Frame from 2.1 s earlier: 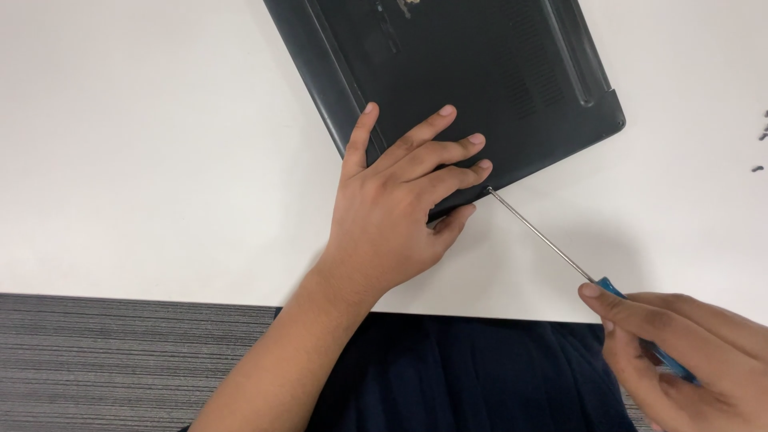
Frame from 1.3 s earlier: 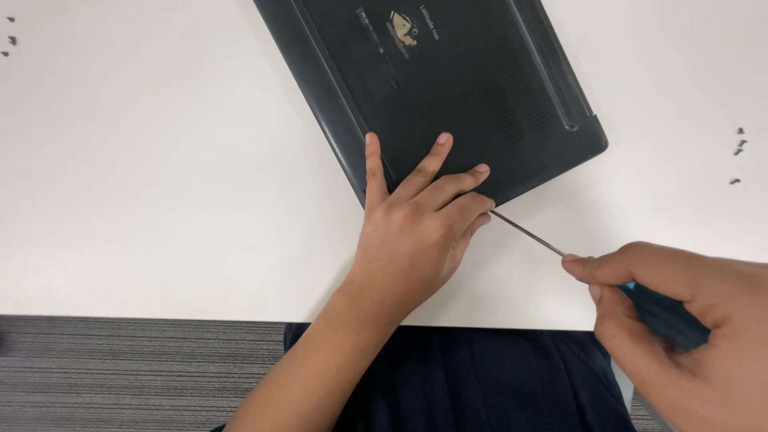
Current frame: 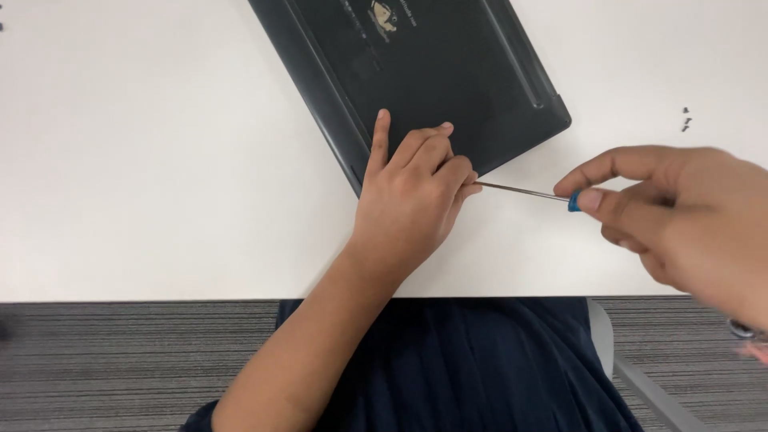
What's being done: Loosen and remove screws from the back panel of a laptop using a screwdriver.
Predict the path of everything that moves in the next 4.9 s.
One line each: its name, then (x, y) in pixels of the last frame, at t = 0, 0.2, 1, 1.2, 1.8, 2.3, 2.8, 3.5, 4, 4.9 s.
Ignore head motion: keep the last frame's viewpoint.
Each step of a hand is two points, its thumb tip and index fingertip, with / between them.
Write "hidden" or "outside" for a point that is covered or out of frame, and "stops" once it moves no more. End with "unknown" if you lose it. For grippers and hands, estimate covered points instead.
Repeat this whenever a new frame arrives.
black Latitude laptop: (414, 74) (414, 77) (414, 82) (412, 79) (422, 75) (438, 74) (448, 76) (450, 75) (440, 66) (442, 71)
blue-handled screwdriver: (569, 199) (576, 206) (637, 184) (649, 193) (552, 218) (569, 181) (493, 156) (477, 157) (487, 146) (503, 135)
left hand: (475, 185)/(462, 183) (477, 186)/(463, 184) (473, 192)/(467, 171) (470, 189)/(462, 171) (463, 163)/(460, 160) (465, 172)/(458, 126) (472, 173)/(460, 138) stops
right hand: (588, 205)/(578, 204) (588, 239)/(552, 201) (620, 204)/(599, 190) (644, 218)/(615, 198) (558, 235)/(551, 210) (569, 196)/(572, 172) (477, 161)/(483, 149) (469, 163)/(486, 154) (476, 163)/(480, 152) (476, 159)/(484, 156)

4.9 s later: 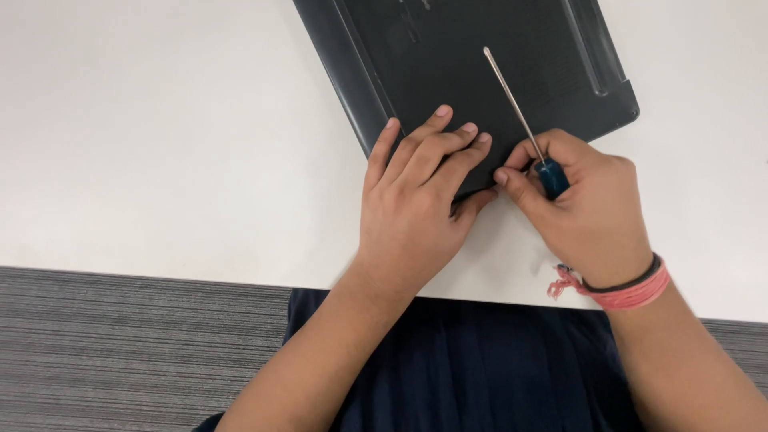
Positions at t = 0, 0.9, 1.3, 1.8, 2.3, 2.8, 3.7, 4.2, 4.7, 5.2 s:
black Latitude laptop: (468, 72) outside (509, 15) outside outside outside outside (440, 6) (434, 43) (434, 48)
blue-handled screwdriver: (536, 149) (552, 145) (548, 162) (591, 142) (671, 116) (693, 88) (689, 97) (656, 151) (583, 219) (587, 219)
left hand: (495, 191)/(486, 148) (510, 205)/(508, 151) (513, 211)/(512, 160) (505, 202)/(502, 149) (499, 192)/(492, 142) (473, 194)/(471, 152) (474, 194)/(471, 153) (471, 189)/(465, 152) (467, 180)/(458, 147) (465, 181)/(458, 147)
right hand: (502, 174)/(512, 171) (522, 178)/(539, 188) (523, 185)/(541, 194) (544, 166)/(552, 170) (618, 128)/(652, 81) (635, 111)/(625, 99) (642, 121)/(625, 102) (645, 180)/(641, 135) (592, 261)/(589, 246) (597, 265)/(593, 242)

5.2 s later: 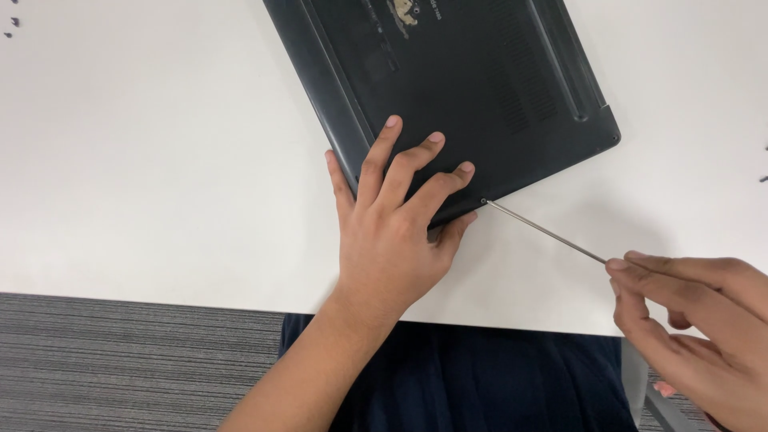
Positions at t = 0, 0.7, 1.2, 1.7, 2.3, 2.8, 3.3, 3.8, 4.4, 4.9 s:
black Latitude laptop: (444, 86) (452, 93) (451, 96) (453, 97) (435, 80) (432, 73) (429, 75) (426, 23) (395, 11) (387, 56)
blue-handled screwdriver: (602, 260) (596, 259) (594, 260) (576, 250) (563, 220) (630, 224) (640, 192) (603, 203) (646, 250) (636, 202)
left hand: (475, 220)/(468, 187) (478, 221)/(470, 188) (477, 221)/(470, 189) (479, 221)/(472, 186) (473, 216)/(465, 178) (478, 204)/(473, 167) (477, 203)/(472, 164) (486, 205)/(483, 167) (554, 248)/(570, 221) (537, 215)/(549, 207)
right hand: (613, 309)/(609, 285) (619, 315)/(610, 296) (611, 300)/(615, 289) (596, 304)/(595, 270) (603, 275)/(598, 230) (630, 239)/(640, 241) (676, 237)/(706, 220) (619, 215)/(649, 222) (628, 218)/(639, 218) (701, 255)/(630, 199)

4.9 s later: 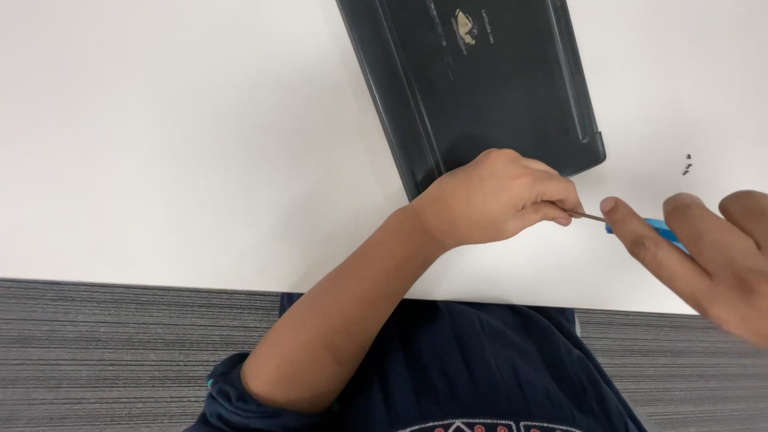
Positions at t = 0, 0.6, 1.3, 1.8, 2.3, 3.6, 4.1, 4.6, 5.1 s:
black Latitude laptop: (478, 82) (483, 108) (472, 101) (488, 117) (478, 114) (466, 103) (473, 100) (474, 98) (488, 103)
blue-handled screwdriver: (612, 223) (639, 199) (673, 176) (701, 191) (646, 196) (686, 156) (688, 160) (668, 162) (647, 183)
left hand: (577, 219)/(575, 216) (520, 134)/(545, 108) (581, 206)/(569, 200) (483, 39)/(473, 82) (469, 37)/(468, 60) (463, 33)/(464, 45) (467, 30)/(461, 62) (472, 33)/(482, 27) (485, 34)/(495, 28)
right hand: (647, 259)/(610, 220) (657, 203)/(666, 215) (678, 210)/(673, 195) (729, 224)/(727, 219) (654, 235)/(660, 217) (693, 179)/(699, 164) (687, 192)/(716, 204) (662, 191)/(684, 181) (623, 206)/(670, 207)

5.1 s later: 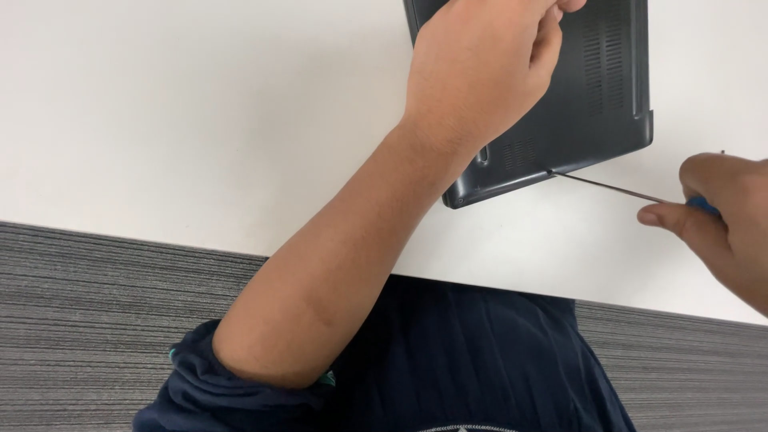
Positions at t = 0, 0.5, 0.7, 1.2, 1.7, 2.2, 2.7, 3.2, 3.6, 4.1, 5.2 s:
black Latitude laptop: (538, 90) (539, 81) (547, 76) outside outside outside outside outside outside outside outside
blue-handled screwdriver: (670, 203) (655, 191) (679, 202) (657, 238) (641, 247) (633, 240) (625, 238) (603, 221) (604, 171) (608, 145) (574, 166)
left hand: (553, 10)/(565, 6) (557, 7)/(571, 11) (563, 7)/(579, 5) (597, 35)/(615, 33) (631, 142)/(638, 123) (615, 136)/(618, 137) (600, 135)/(610, 132) (520, 129)/(526, 128) (493, 123)/(499, 120) (504, 126)/(515, 37) (481, 143)/outside
right hand: (641, 223)/(689, 230) (661, 179)/(685, 218) (679, 177)/(680, 219) (665, 217)/(628, 251) (666, 234)/(609, 246) (655, 235)/(604, 243) (646, 232)/(599, 244) (623, 218)/(582, 230) (620, 175)/(582, 190) (624, 147)/(583, 153) (585, 167)/(553, 167)

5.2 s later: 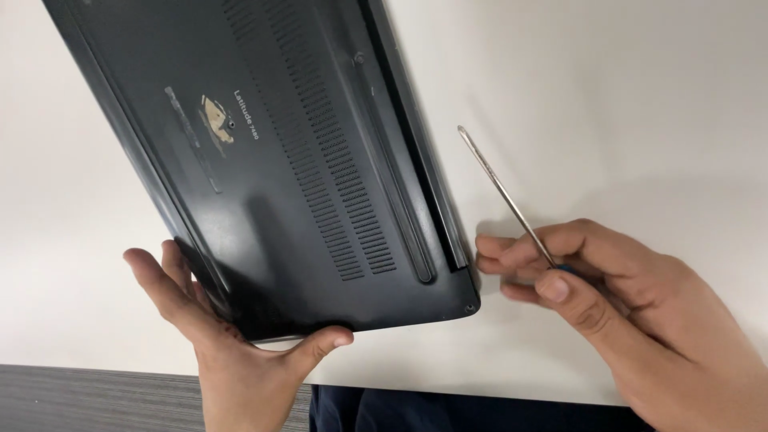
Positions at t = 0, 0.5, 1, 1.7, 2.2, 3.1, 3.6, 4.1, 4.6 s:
black Latitude laptop: (276, 162) (275, 166) (296, 152) (306, 150) (284, 166) (286, 167) (282, 145) (247, 131) (233, 125)
blue-handled screwdriver: (546, 256) (519, 282) (525, 253) (531, 249) (511, 228) (527, 210) (511, 209) (528, 201) (729, 177)
left hand: (344, 329)/(122, 265) (362, 287)/(167, 211) (388, 271)/(221, 178) (454, 261)/(347, 61) (436, 272)/(355, 55) (440, 275)/(376, 70) (453, 266)/(431, 95) (430, 264)/(453, 202) (422, 255)/(455, 195)
right hand: (549, 268)/(514, 262) (528, 293)/(496, 281) (531, 263)/(499, 250) (541, 265)/(494, 242) (500, 249)/(489, 237) (467, 267)/(497, 252) (458, 267)/(499, 255) (481, 260)/(510, 236) (767, 211)/(754, 134)

